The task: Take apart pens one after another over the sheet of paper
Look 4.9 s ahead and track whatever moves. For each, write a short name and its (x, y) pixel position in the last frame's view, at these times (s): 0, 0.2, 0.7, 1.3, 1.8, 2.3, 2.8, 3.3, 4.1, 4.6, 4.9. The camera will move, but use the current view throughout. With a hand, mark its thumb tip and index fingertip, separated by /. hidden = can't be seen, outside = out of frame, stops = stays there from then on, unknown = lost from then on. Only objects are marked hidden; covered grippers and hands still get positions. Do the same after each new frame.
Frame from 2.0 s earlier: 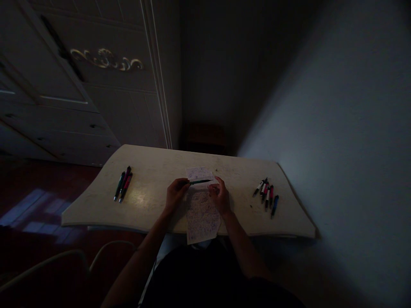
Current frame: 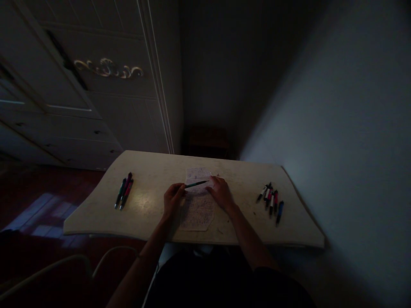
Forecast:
green pen: (196, 184) (195, 184) (194, 184) (195, 185) (195, 187) (196, 186) (196, 187) (200, 187) (203, 183) (197, 171) (198, 166)
left hand: (184, 186)/(184, 186) (184, 186)/(184, 186) (183, 185)/(183, 185) (183, 185)/(183, 185) (183, 185)/(183, 185) (184, 186)/(184, 184) (186, 193)/(183, 183) (121, 201)/(117, 198) (193, 183)/(192, 182) (185, 167)/(185, 168) (187, 165)/(186, 165)
right hand: (206, 186)/(208, 177) (205, 186)/(208, 177) (204, 188)/(207, 178) (205, 187)/(207, 178) (211, 183)/(210, 175) (205, 191)/(205, 185) (207, 188)/(207, 187) (207, 188)/(207, 186) (212, 183)/(214, 181) (221, 177)/(221, 172) (217, 179)/(216, 175)

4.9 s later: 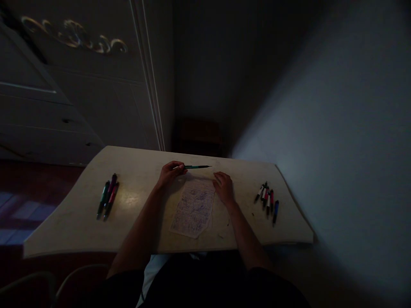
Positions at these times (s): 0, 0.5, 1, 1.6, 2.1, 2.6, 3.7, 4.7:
green pen: (196, 167) (195, 167) (194, 169) (197, 173) (199, 173) (197, 173) (198, 172) (202, 175)
left hand: (184, 167)/(182, 166) (183, 166)/(182, 164) (185, 168)/(184, 165) (188, 171)/(188, 169) (189, 172)/(188, 169) (189, 172)/(188, 170) (188, 171)/(188, 168) (192, 175)/(191, 171)

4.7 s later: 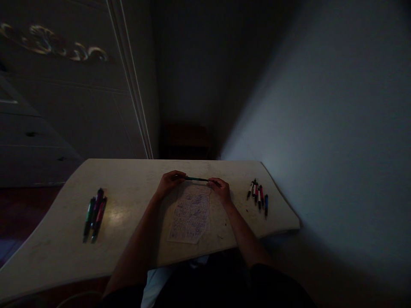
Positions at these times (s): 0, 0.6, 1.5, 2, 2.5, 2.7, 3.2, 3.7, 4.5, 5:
right hand: (209, 183)/(209, 180) (213, 180)/(213, 179) (212, 181)/(212, 181) (212, 181)/(212, 181) (213, 180)/(212, 185) (214, 179)/(212, 184) (210, 182)/(209, 182) (210, 182)/(209, 181) (211, 183)/(211, 191) (209, 184)/(207, 183)

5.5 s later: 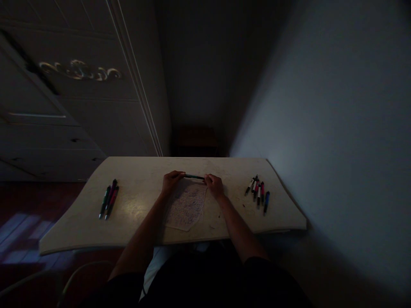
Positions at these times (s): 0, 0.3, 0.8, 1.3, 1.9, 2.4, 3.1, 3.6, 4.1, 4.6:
green pen: (194, 176) (186, 172) (176, 187) (177, 190) (179, 192) (183, 197) (184, 198) (188, 191) (193, 192) (238, 187)
left hand: (184, 174)/(184, 174) (171, 163)/(175, 169) (171, 168)/(171, 169) (165, 171)/(169, 162) (168, 173)/(176, 162) (174, 177)/(184, 169) (174, 176)/(182, 173) (176, 177)/(181, 174) (175, 178)/(181, 170) (173, 192)/(173, 185)
right hand: (204, 176)/(204, 183) (209, 174)/(205, 180) (212, 173)/(206, 180) (214, 173)/(208, 182) (214, 172)/(208, 181) (213, 173)/(207, 182) (212, 173)/(207, 182) (212, 172)/(208, 180) (196, 195)/(195, 193) (234, 194)/(233, 192)

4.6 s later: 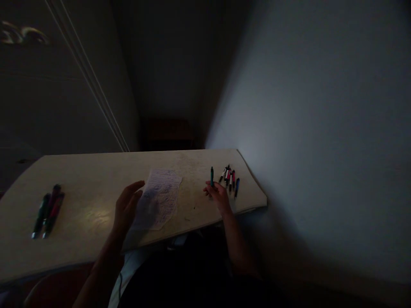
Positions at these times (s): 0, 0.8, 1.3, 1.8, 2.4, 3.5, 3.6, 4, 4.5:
green pen: (212, 178) (241, 185) hidden hidden hidden (235, 190) stops
pink-red pen: (55, 214) (55, 214) (55, 214) (55, 214) (55, 214) (47, 218) (54, 217) (88, 208) (172, 190)
left hand: (141, 191)/(142, 183) (140, 220)/(146, 208) (140, 220)/(145, 209) (141, 220)/(144, 209) (139, 218)/(144, 208) (37, 239)/(25, 238) (26, 241)/(6, 246) (48, 220)/(40, 224) (162, 182)/(157, 181)
right hand: (209, 185)/(207, 183) (240, 185)/(241, 183) (227, 181)/(230, 176) (222, 178)/(228, 171) (220, 178)/(222, 170) (187, 195)/(186, 192) (187, 195)/(185, 192) (186, 194)/(185, 192) (179, 203)/(178, 195)

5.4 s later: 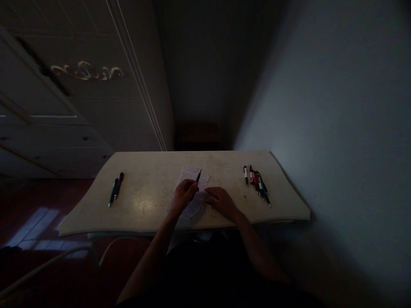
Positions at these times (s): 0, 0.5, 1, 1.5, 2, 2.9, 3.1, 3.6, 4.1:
pink-red pen: (196, 181) (178, 185) (182, 180) (179, 184) (179, 179) (180, 179) (180, 183) (178, 183) (175, 184)
left hand: (198, 184)/(196, 186) (180, 188)/(179, 189) (181, 185)/(181, 185) (181, 191)/(182, 189) (178, 187)/(176, 182) (171, 185)/(173, 183) (170, 187)/(174, 183) (167, 188)/(171, 185) (166, 184)/(170, 190)
right hand: (204, 200)/(203, 191) (206, 199)/(204, 192) (210, 191)/(208, 189) (190, 174)/(197, 185) (192, 171)/(197, 181) (194, 175)/(195, 183) (194, 177)/(194, 183) (192, 180)/(192, 185) (191, 178)/(194, 186)

